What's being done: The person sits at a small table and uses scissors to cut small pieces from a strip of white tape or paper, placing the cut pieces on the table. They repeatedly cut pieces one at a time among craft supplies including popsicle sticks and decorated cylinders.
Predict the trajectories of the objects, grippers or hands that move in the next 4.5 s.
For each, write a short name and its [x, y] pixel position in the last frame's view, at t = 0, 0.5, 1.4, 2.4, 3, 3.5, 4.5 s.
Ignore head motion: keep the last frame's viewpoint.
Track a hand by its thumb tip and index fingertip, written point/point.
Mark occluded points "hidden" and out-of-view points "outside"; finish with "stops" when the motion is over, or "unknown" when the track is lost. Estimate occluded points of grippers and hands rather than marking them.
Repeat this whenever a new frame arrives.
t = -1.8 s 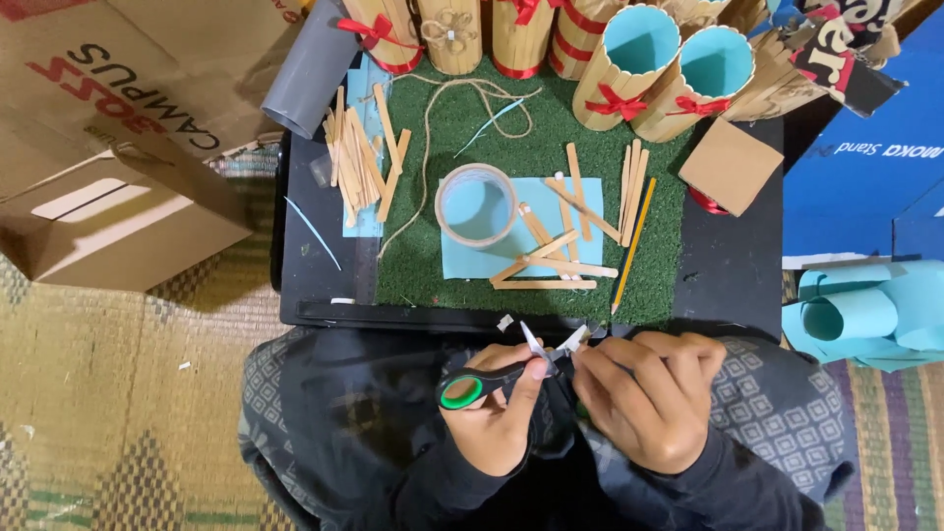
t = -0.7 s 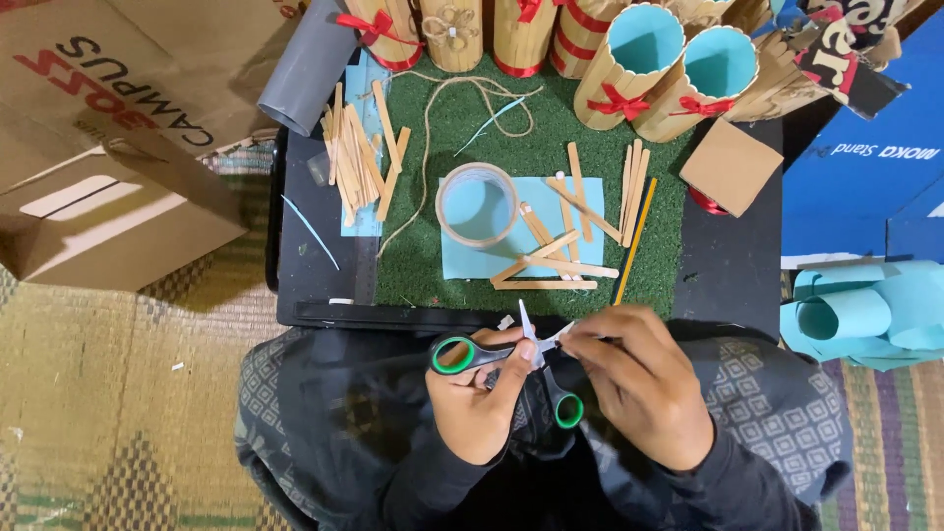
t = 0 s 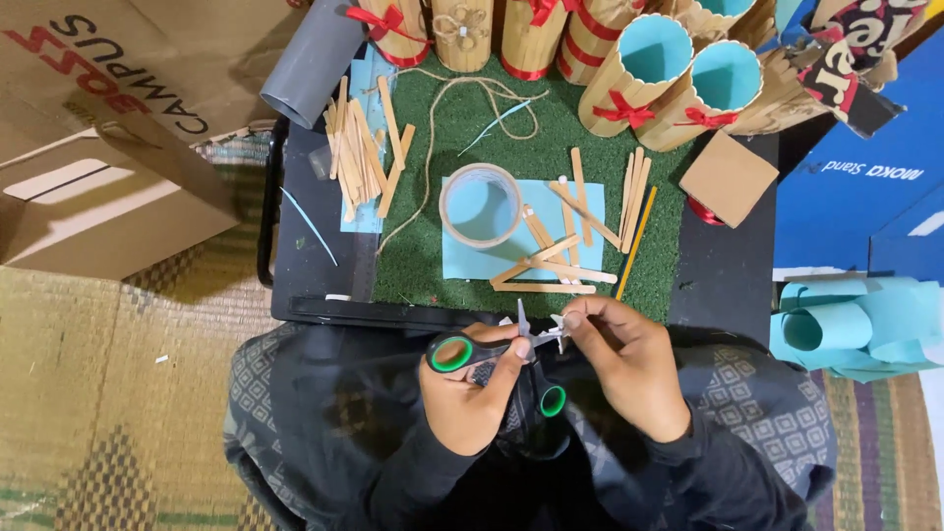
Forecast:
scissors with black and green handles: [519, 351] [510, 351] [524, 386] [513, 379] [496, 396] [481, 416] [424, 399]
crumpled white tape scrap: [561, 326] [542, 338] [556, 382] [545, 392] [577, 371] [558, 386] hidden
left hand: [525, 353]/[518, 335] [512, 354]/[506, 337] [532, 392]/[537, 375] [519, 384]/[525, 369] [525, 390]/[518, 379] [497, 409]/[491, 409] [433, 399]/[442, 394]
right hand: [573, 325]/[564, 319] [554, 340]/[557, 328] [569, 398]/[563, 384] [561, 381]/[558, 371] [581, 361]/[566, 361] [561, 374]/[554, 383] [506, 356]/[497, 320]

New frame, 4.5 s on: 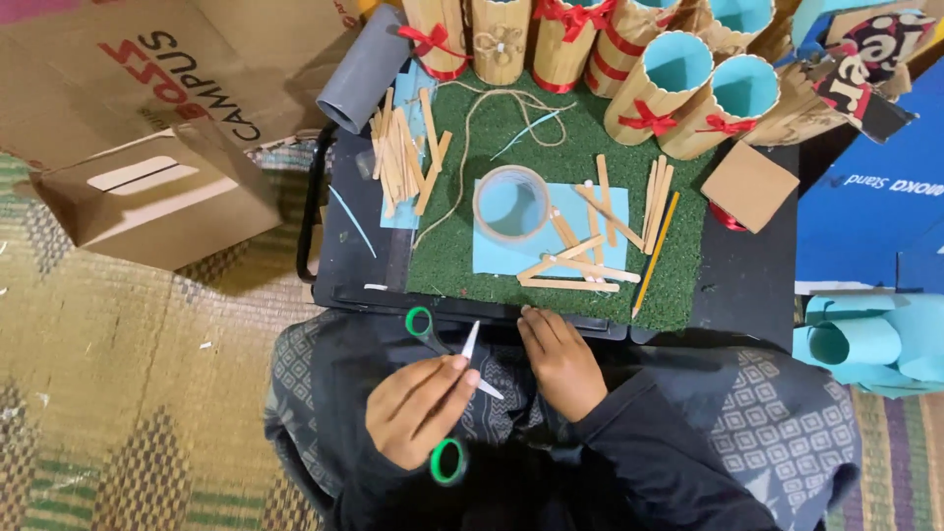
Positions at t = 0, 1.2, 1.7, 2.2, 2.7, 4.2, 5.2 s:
scissors with black and green handles: [457, 376] [452, 327] [478, 319] [593, 404] [634, 427] [618, 423] [566, 504]
roll of white tape: [510, 204] [510, 204] [510, 204] [510, 204] [510, 204] [552, 392] [572, 500]
left hand: [464, 378]/[474, 370] [460, 337]/[450, 320] [483, 321]/[473, 306] [610, 402]/[598, 402] [643, 440]/[642, 422] [549, 420]/[542, 409] [511, 415]/[523, 415]
right hand: [529, 351]/[521, 316] [923, 30]/[926, 26] [908, 88]/[907, 46] [603, 400]/[633, 380] [623, 416]/[609, 386] [599, 423]/[616, 396] [591, 517]/[560, 501]

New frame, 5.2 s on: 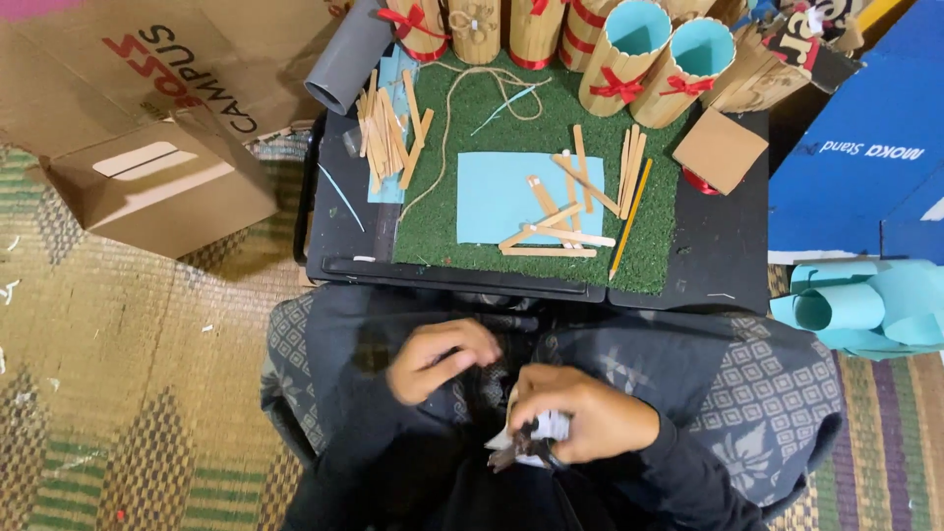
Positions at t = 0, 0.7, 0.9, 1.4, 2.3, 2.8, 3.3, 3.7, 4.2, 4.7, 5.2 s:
scissors with black and green handles: [525, 440] [555, 333] [591, 353] [555, 395] [556, 401] [567, 419] [583, 396] [559, 395] [558, 409] [560, 409] [581, 404]
roll of white tape: [531, 435] [521, 424] [494, 389] [491, 389] [486, 390] [470, 384] [446, 402] [462, 402] [469, 407] [470, 409] [452, 395]
left hand: [473, 359]/[486, 360] [512, 405]/[525, 388] [491, 367]/[497, 359] [495, 360]/[495, 371] [495, 363]/[493, 371] [474, 353]/[474, 361] [505, 393]/[482, 396] [508, 409]/[488, 394] [510, 409]/[495, 403] [510, 409]/[494, 410] [524, 404]/[506, 412]
right hand: [550, 453]/[518, 434] [550, 358]/[540, 314] [579, 383]/[573, 325] [556, 427]/[540, 389] [556, 437]/[540, 399] [578, 454]/[551, 427] [617, 431]/[594, 412] [593, 418]/[583, 406] [601, 422]/[581, 416] [603, 428]/[594, 419] [623, 429]/[599, 418]

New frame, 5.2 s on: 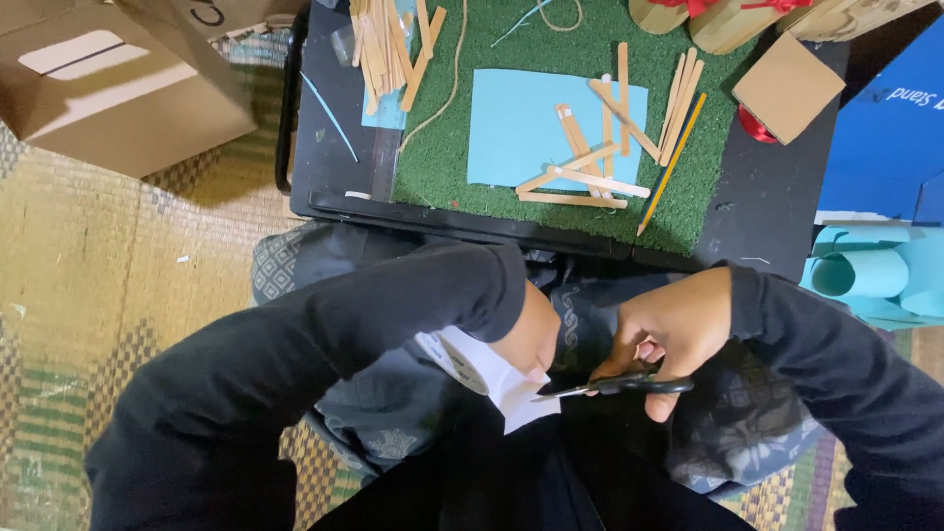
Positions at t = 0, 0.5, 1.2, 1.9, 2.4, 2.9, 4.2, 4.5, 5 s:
scissors with black and green handles: [612, 385] [607, 333] [630, 304] [415, 197] [431, 183] [490, 197] [593, 230] [589, 220] [578, 202]
roll of white tape: [463, 358] [471, 357] [383, 327] [378, 369] [377, 368] [431, 352] [543, 298] stops
small cut piece of white tape: hidden hidden [574, 343] [407, 233] [422, 228] stops
left hand: [545, 376]/[522, 380] [526, 355]/[516, 357] [428, 296]/[419, 317] [396, 329]/[389, 352] [396, 329]/[396, 348] [435, 316]/[435, 334] [540, 243]/[539, 277] [538, 242]/[538, 273] [558, 274]/[522, 269]
right hand: [664, 420]/[629, 399] [626, 395]/[607, 354] [583, 344]/[600, 316] [415, 223]/[420, 177] [429, 211]/[440, 168] [460, 216]/[492, 194] [590, 226]/[607, 217] [592, 228]/[605, 215] [581, 240]/[596, 203]

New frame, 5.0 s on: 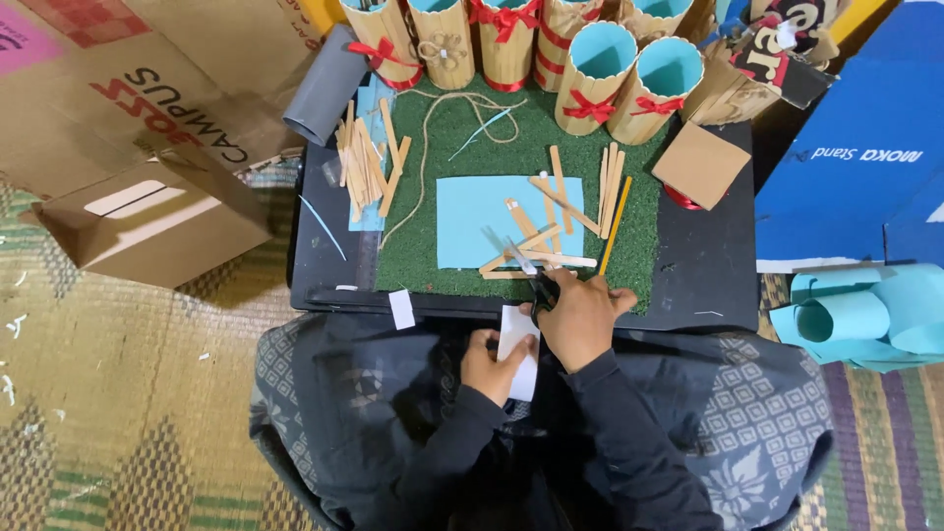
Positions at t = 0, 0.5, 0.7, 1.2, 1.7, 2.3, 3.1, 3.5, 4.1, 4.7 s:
scissors with black and green handles: [534, 277] [518, 274] [571, 294] [590, 359] [577, 361] [579, 361] [626, 370] [590, 365] [586, 365] [577, 366]
roll of white tape: [516, 366] [519, 371] [521, 375] [524, 398] stops
left hand: [531, 342]/[502, 341] [536, 366]/[531, 368] [535, 365]/[526, 382] [535, 370]/[513, 357] [537, 372]/[524, 361] [535, 372]/[520, 360] [535, 374]/[524, 363] stops
right hand: [542, 310]/[549, 277] [524, 302]/[530, 258] [533, 333]/[548, 277] [602, 393]/[596, 371] [586, 393]/[583, 372] [591, 393]/[579, 369] [631, 396]/[637, 386] [600, 396]/[604, 383] [594, 397]/[601, 383] [586, 394]/[591, 379]

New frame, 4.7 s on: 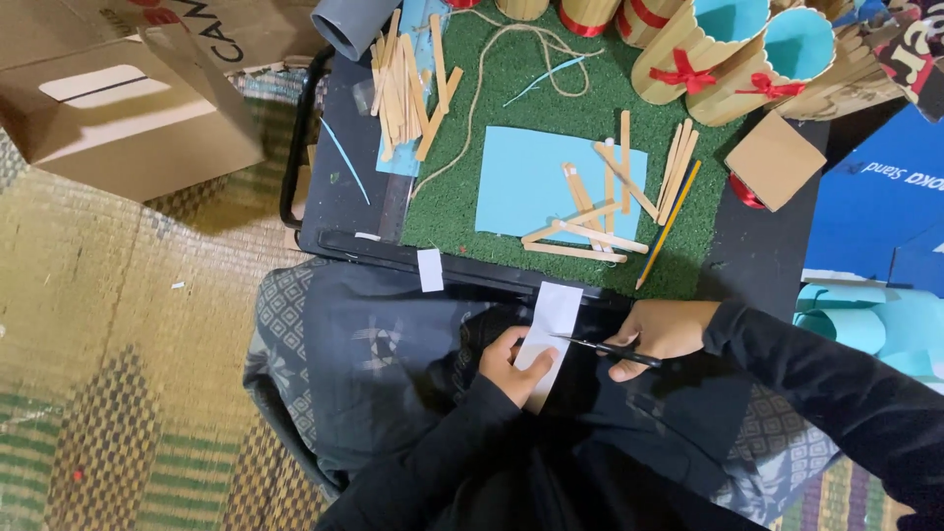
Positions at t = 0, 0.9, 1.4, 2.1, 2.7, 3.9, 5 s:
scissors with black and green handles: [605, 348] [591, 346] [591, 347] [590, 346] [583, 344] [583, 345] [574, 345]
right hand: [616, 380]/[613, 361] [598, 379]/[592, 357] [594, 375]/[588, 359] [592, 375]/[596, 367] [588, 378]/[588, 359] [587, 376]/[583, 360] [576, 376]/[587, 366]

